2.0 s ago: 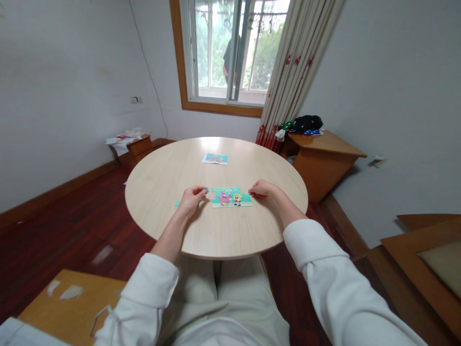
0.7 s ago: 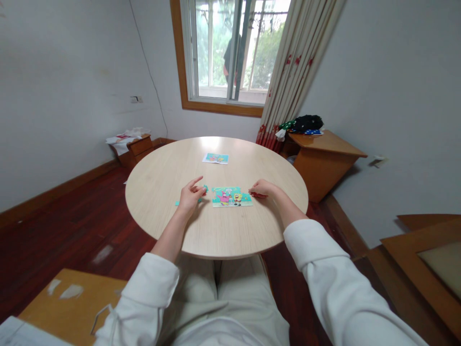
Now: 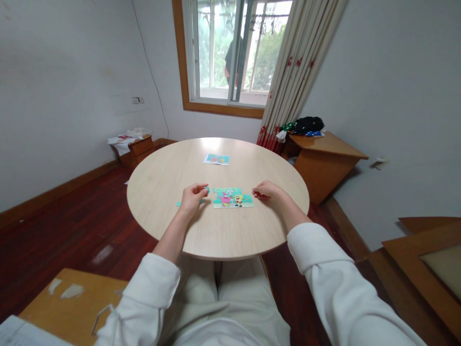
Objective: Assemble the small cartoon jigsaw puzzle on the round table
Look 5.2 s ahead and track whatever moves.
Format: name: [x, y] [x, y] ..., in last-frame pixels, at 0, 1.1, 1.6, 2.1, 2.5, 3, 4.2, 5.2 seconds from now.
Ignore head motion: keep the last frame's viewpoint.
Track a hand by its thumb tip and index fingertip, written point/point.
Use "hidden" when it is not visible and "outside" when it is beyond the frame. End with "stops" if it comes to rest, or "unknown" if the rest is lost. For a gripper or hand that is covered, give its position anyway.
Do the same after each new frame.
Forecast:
small teal jigsaw piece: [207, 189] [244, 178] [248, 190] [249, 191] stops
right hand: [251, 191]/[254, 194] [241, 179]/[241, 175] [247, 192]/[249, 190] stops

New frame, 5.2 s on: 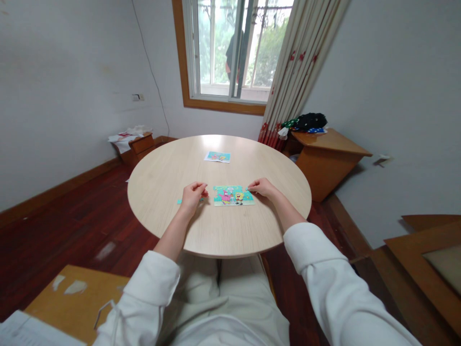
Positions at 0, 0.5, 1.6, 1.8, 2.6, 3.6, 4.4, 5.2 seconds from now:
small teal jigsaw piece: hidden hidden hidden hidden [192, 193] [196, 192] [205, 186] [183, 191]
left hand: [208, 183]/[206, 187] [208, 184]/[206, 187] [208, 184]/[206, 187] [194, 178]/[195, 184] [193, 194]/[192, 192] [196, 194]/[197, 193] [208, 181]/[204, 182] [188, 184]/[182, 190]
right hand: [246, 191]/[249, 190] [246, 191]/[249, 190] [247, 192]/[250, 191] [247, 192]/[250, 191] [248, 192]/[251, 191] [246, 193]/[250, 192] [244, 193]/[248, 193] [207, 196]/[204, 196]

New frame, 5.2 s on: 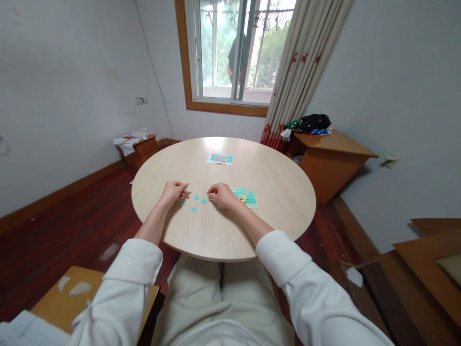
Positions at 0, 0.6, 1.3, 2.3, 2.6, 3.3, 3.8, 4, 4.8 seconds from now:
left hand: [191, 184]/[185, 189] [185, 185]/[184, 187] [181, 184]/[183, 186] [179, 189]/[181, 184] stops
right hand: [209, 195]/[207, 196] [195, 205]/[194, 203] [194, 212]/[194, 208] [214, 191]/[209, 191] [212, 195]/[209, 195] [198, 197]/[201, 194] [216, 192]/[210, 192] [204, 198]/[204, 197] [203, 202]/[202, 198]

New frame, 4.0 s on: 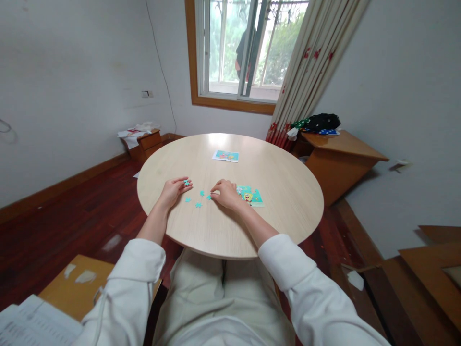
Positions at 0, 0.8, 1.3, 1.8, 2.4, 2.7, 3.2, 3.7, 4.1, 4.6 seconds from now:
small teal jigsaw piece: [198, 205] [198, 205] [198, 205] [198, 205] [198, 204] [202, 198] [254, 180] [256, 188] stops
right hand: [211, 195]/[210, 193] [209, 198]/[208, 194] [209, 197]/[206, 197] [207, 195]/[206, 196] [199, 206]/[200, 204] [204, 200]/[201, 197] [252, 180]/[253, 179] [254, 189]/[256, 189] stops

